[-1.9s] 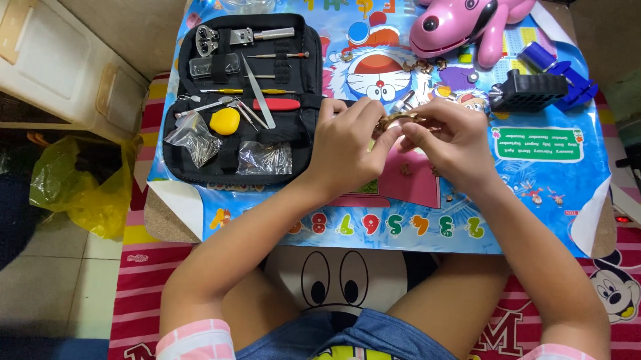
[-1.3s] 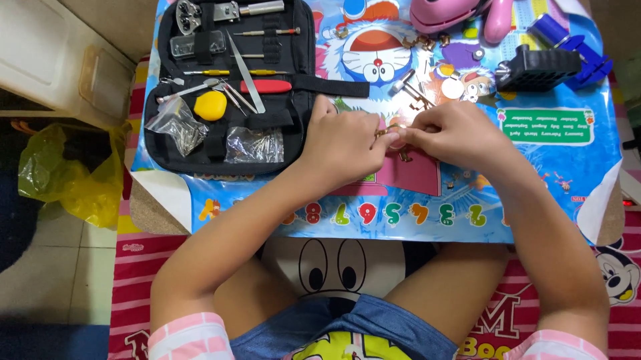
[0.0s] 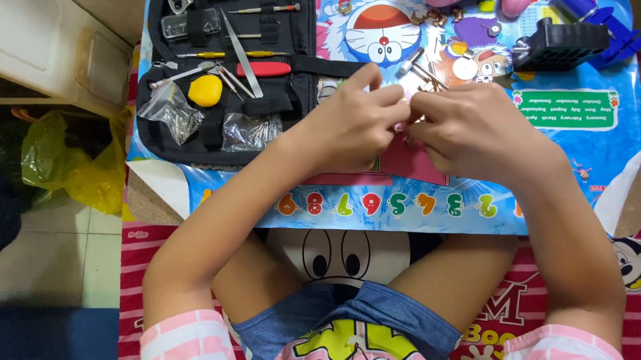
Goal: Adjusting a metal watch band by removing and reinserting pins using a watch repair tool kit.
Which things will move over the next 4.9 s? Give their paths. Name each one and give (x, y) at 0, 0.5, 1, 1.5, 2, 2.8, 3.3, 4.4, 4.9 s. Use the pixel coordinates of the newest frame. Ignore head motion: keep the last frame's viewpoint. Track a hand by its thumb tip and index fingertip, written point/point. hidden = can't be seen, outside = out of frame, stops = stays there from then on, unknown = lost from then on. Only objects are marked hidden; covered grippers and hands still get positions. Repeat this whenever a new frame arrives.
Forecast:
gold metal watch: (405, 122) (403, 128) (393, 140) (394, 139) (394, 139) (394, 139) (394, 139) (396, 131) (401, 133)
small metal hammer: (431, 79) (431, 79) (467, 107) (471, 170) (478, 164) (428, 182) (419, 188) (426, 175) (427, 179)
left hand: (388, 129)/(380, 134) (390, 126)/(384, 129) (387, 148)/(398, 137) (377, 105)/(381, 106) (385, 111)/(384, 113) (361, 96)/(382, 94) (362, 98)/(381, 96) (385, 149)/(386, 114) (391, 138)/(395, 120)
right hand: (431, 129)/(426, 132) (435, 125)/(416, 130) (504, 124)/(512, 124) (474, 191)/(505, 173) (498, 209)/(500, 191) (452, 216)/(457, 192) (446, 222)/(446, 194) (455, 219)/(455, 185) (451, 217)/(451, 188)

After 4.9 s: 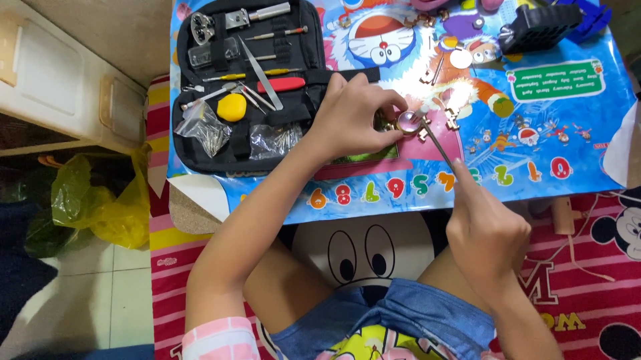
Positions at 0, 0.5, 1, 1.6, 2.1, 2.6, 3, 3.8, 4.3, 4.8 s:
gold metal watch: (409, 122) (408, 124) (411, 122) (409, 125) (412, 111) (397, 86) (396, 86) (410, 82) (405, 95) (406, 100)
small metal hammer: (441, 150) (437, 156) (447, 148) (478, 114) hidden hidden hidden hidden hidden hidden
left hand: (400, 129)/(401, 113) (397, 132)/(392, 106) (401, 134)/(395, 107) (399, 139)/(402, 112) (399, 133)/(404, 110) (403, 99)/(395, 76) (395, 87)/(390, 78) (410, 93)/(410, 83) (403, 100)/(401, 92) (399, 102)/(397, 99)
right hand: (466, 190)/(460, 162) (467, 192)/(462, 168) (480, 190)/(476, 169) (495, 132)/(513, 107) (415, 129)/(409, 107) (402, 101)/(402, 84) (406, 88)/(405, 78) (413, 90)/(414, 79) (398, 108)/(416, 94) (395, 108)/(421, 111)

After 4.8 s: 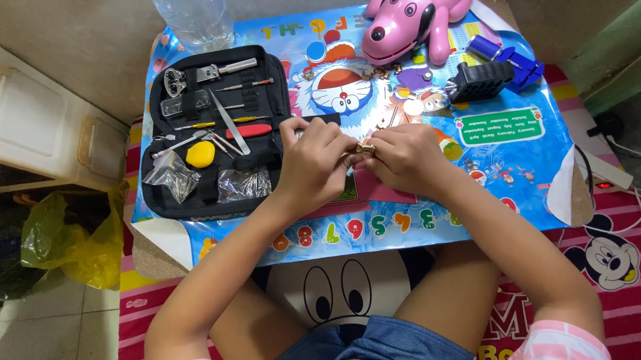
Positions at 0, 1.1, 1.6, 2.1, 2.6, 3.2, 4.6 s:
gold metal watch: (365, 148) (370, 142) (368, 140) (370, 140) (359, 135) (358, 140) (359, 130)
left hand: (359, 149)/(356, 147) (361, 145)/(365, 139) (363, 147)/(365, 145) (360, 145)/(362, 142) (359, 139)/(357, 142) (352, 133)/(355, 119) (347, 130)/(341, 132)
right hand: (356, 154)/(381, 156) (358, 149)/(373, 145) (368, 153)/(354, 127) (375, 154)/(352, 121) (383, 128)/(375, 141) (379, 136)/(373, 150) (380, 127)/(377, 131)

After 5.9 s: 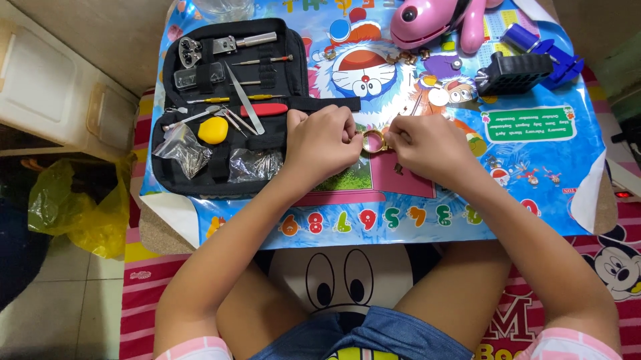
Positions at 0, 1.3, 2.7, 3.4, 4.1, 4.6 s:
gold metal watch: (374, 142) (378, 140) (384, 119) (384, 125) (394, 127) (399, 139)
left hand: (357, 140)/(348, 141) (363, 140)/(356, 145) (370, 115)/(365, 117) (380, 131)/(373, 131) (370, 144)/(383, 143) (371, 152)/(385, 153)
right hand: (394, 134)/(398, 147) (397, 123)/(401, 138) (396, 111)/(409, 131) (398, 109)/(408, 129) (406, 117)/(414, 124) (408, 132)/(416, 131)

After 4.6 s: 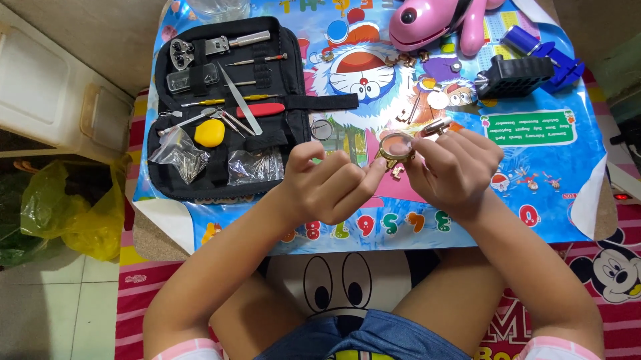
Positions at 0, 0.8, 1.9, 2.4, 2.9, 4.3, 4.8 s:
gold metal watch: (397, 147) (397, 146) (376, 160) (374, 168) (369, 156) hidden (383, 148)
left hand: (367, 161)/(382, 162) (377, 148)/(392, 150) (367, 153)/(369, 165) (388, 171)/(372, 177) (387, 163)/(391, 152) (377, 157)/(375, 155) (385, 164)/(378, 157)
right hand: (406, 140)/(414, 139) (402, 149)/(410, 161) (384, 158)/(384, 144) (369, 167)/(379, 140) (384, 149)/(377, 139) (394, 136)/(388, 139) (387, 134)/(388, 130)

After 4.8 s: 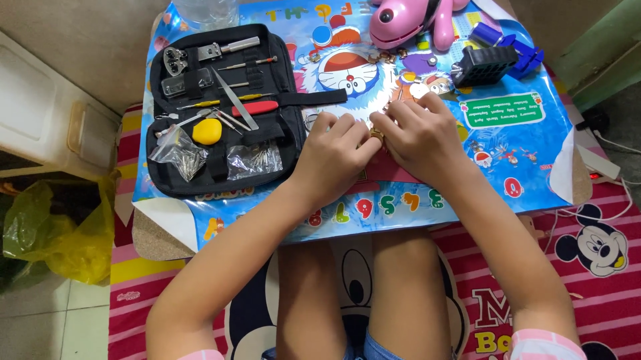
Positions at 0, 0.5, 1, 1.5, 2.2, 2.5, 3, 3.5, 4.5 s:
gold metal watch: (377, 134) (378, 130) (382, 149) (384, 145) (364, 135) (362, 142) (357, 137) (362, 151) (360, 151)
thin metal pin punch: (400, 96) (400, 96) (400, 96) (400, 96) (400, 96) (401, 103) (419, 89) (400, 120) (386, 134)
left hand: (380, 149)/(373, 142) (397, 164)/(383, 143) (358, 140)/(373, 121) (383, 158)/(382, 134) (358, 132)/(369, 120) (366, 144)/(362, 132) (369, 142)/(368, 136) (374, 151)/(374, 146) (374, 148)/(361, 138)
right hand: (379, 120)/(379, 118) (376, 120)/(383, 114) (414, 93)/(407, 93) (402, 100)/(399, 101) (440, 75)/(436, 75) (419, 98)/(400, 97) (419, 88)/(422, 87) (392, 127)/(395, 126) (380, 144)/(382, 136)

